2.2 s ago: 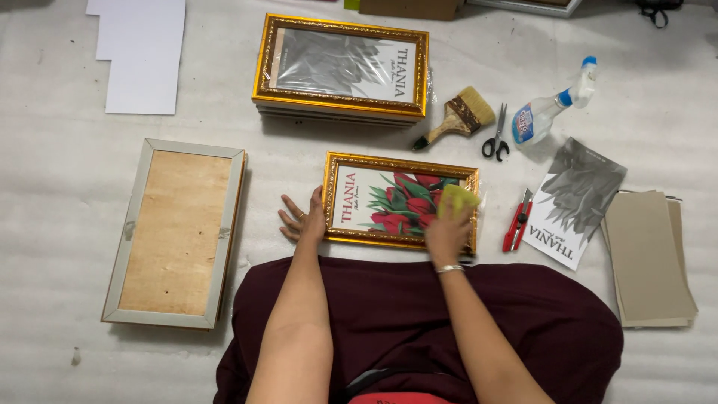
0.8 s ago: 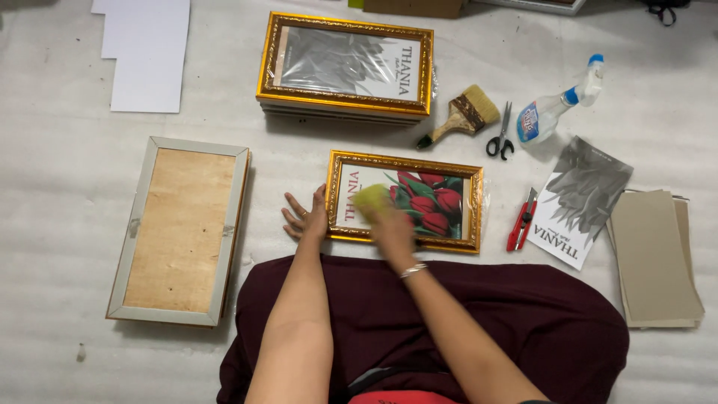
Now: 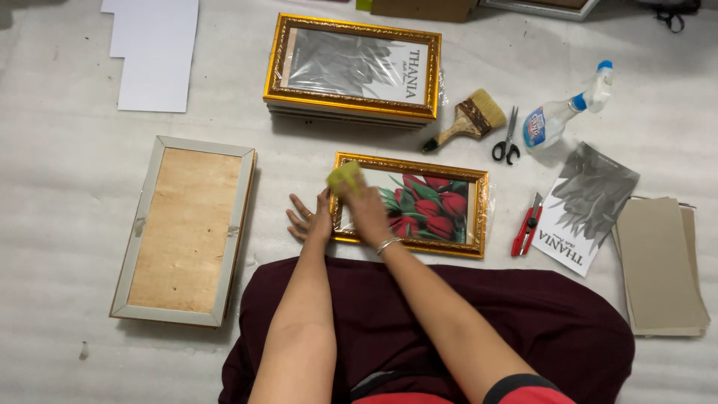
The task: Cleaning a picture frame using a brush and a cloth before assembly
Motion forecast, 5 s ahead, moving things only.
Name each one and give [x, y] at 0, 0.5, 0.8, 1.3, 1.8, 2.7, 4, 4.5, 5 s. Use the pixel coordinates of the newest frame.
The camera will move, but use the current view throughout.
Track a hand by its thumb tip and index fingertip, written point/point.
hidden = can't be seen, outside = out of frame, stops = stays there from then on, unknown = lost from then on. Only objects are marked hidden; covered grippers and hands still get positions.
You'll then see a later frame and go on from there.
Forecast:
yellow cleaning cloth: [344, 178] [477, 180] [368, 159] [466, 191] [344, 185] [338, 207] [444, 185] [398, 223] [406, 164]
right hand: [354, 202]/[335, 180] [449, 201]/[470, 171] [358, 184]/[355, 160] [451, 208]/[454, 188] [339, 212]/[332, 186] [342, 239]/[334, 214] [443, 208]/[441, 186] [407, 247]/[392, 228] [399, 190]/[398, 166]

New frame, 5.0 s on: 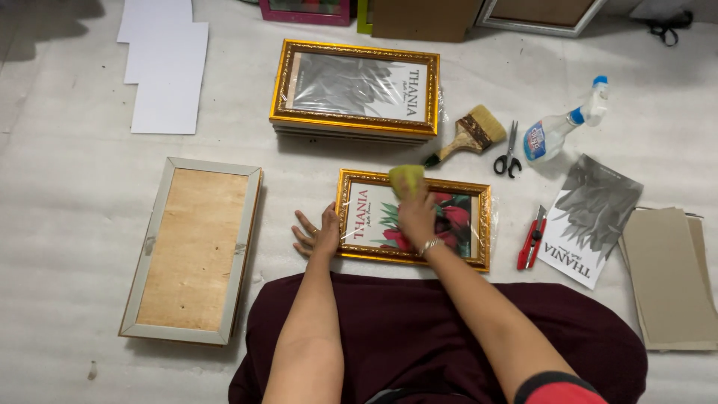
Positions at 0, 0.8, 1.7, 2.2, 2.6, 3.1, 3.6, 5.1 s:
yellow cleaning cloth: [407, 180] [368, 196] [351, 241] [360, 165] [359, 237] [372, 199] [420, 177] [469, 181]
right hand: [401, 205]/[399, 182] [369, 214]/[360, 196] [361, 262]/[343, 247] [365, 189]/[356, 165] [374, 253]/[356, 244] [374, 224]/[365, 207] [425, 199]/[417, 186] [470, 202]/[469, 182]

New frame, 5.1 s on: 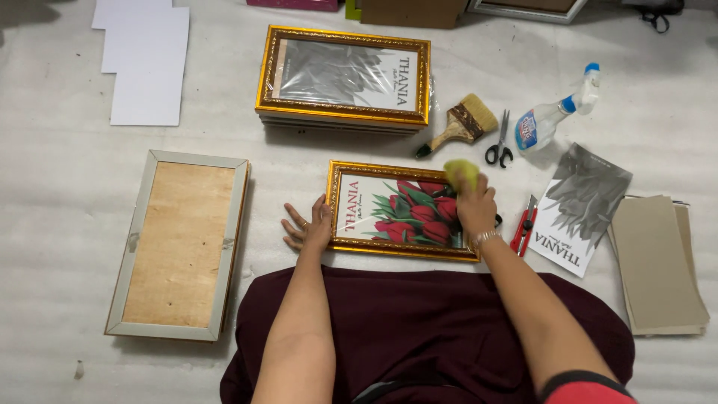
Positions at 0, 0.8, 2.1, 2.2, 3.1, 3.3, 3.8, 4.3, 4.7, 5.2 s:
yellow cleaning cloth: [461, 174] [462, 174] [365, 188] [371, 164] [354, 159] [341, 197] [348, 172] [346, 229] [380, 165] [389, 212]
right hand: [463, 196]/[462, 175] [463, 195]/[460, 168] [373, 200]/[364, 192] [375, 180]/[368, 162] [358, 180]/[345, 155] [346, 223]/[331, 200] [349, 189]/[341, 172] [355, 252]/[341, 235] [388, 186]/[376, 166] [392, 217]/[384, 210]

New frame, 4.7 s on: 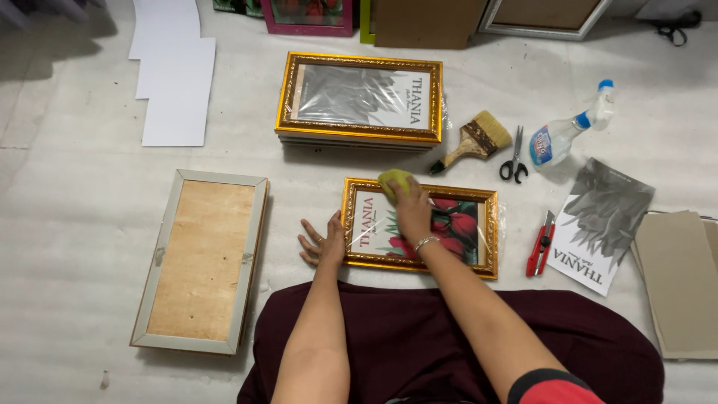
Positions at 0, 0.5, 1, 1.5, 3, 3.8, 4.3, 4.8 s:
yellow cleaning cloth: [394, 183] [403, 229] [426, 232] [469, 184] [363, 228] [388, 227] [484, 230] [368, 201]
left hand: [336, 216]/[336, 212] [335, 214]/[336, 211] [337, 214]/[336, 211] [337, 213]/[335, 210] [362, 242]/[363, 219] [387, 235]/[395, 221] [487, 242]/[497, 231] [377, 210]/[372, 199]
right hand: [401, 203]/[389, 184] [405, 234]/[397, 227] [431, 249]/[422, 234] [474, 204]/[464, 183] [503, 239]/[506, 226] [494, 239]/[501, 220] [504, 240]/[507, 219] [496, 242]/[503, 222]

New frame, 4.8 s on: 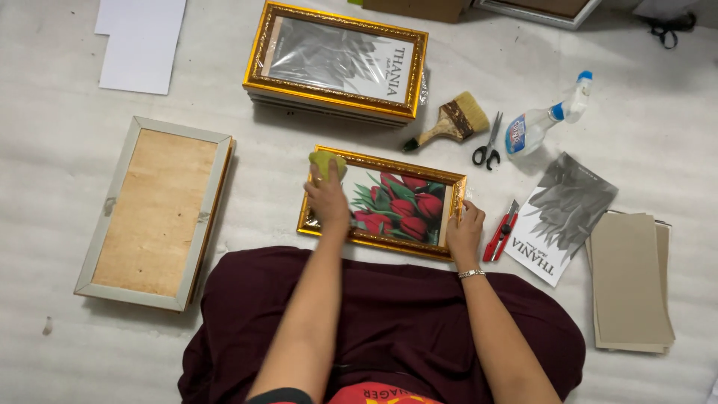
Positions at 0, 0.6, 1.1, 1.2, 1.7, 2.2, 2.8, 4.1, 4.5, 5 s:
yellow cleaning cloth: [326, 165] [327, 153] [438, 179] [462, 189] [320, 164] [442, 193] [344, 180] [432, 223] [328, 205] [456, 229]
left hand: [334, 175]/[332, 164] [333, 169]/[332, 151] [442, 196]/[452, 177] [466, 207]/[472, 200] [323, 180]/[327, 160] [447, 214]/[456, 202] [352, 197]/[352, 178] [421, 235]/[431, 229] [314, 218]/[332, 209] [448, 242]/[463, 242]
right hand: [452, 221]/[462, 202] [450, 220]/[459, 201] [474, 208]/[484, 202] [480, 208]/[490, 203] [472, 205]/[479, 200] [474, 206]/[477, 200] [467, 208]/[467, 201] [463, 209]/[460, 204] [461, 209]/[459, 203] [478, 204]/[470, 202]

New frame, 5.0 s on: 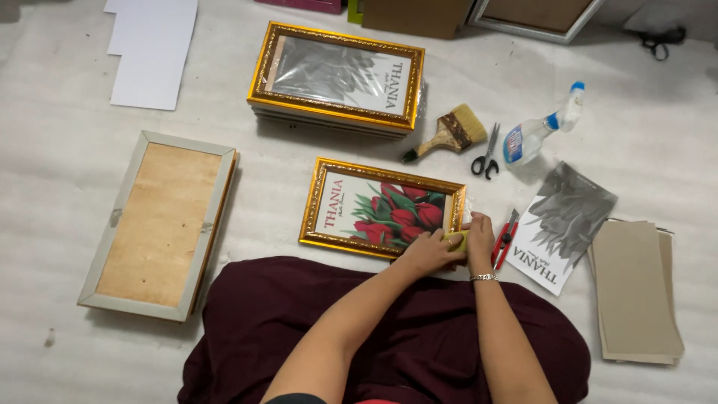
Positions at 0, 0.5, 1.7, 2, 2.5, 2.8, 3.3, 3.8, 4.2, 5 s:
yellow cleaning cloth: [455, 240] [323, 206] [381, 183] [436, 195] [313, 161] [401, 172] [406, 177] [382, 185] [395, 190] [439, 217]
left hand: [447, 253]/[463, 253] [309, 224]/[325, 212] [392, 190]/[387, 186] [432, 212]/[442, 204] [323, 181]/[320, 161] [407, 191]/[411, 172] [401, 195]/[407, 182] [389, 210]/[393, 200] [393, 206]/[399, 195] [433, 236]/[447, 224]

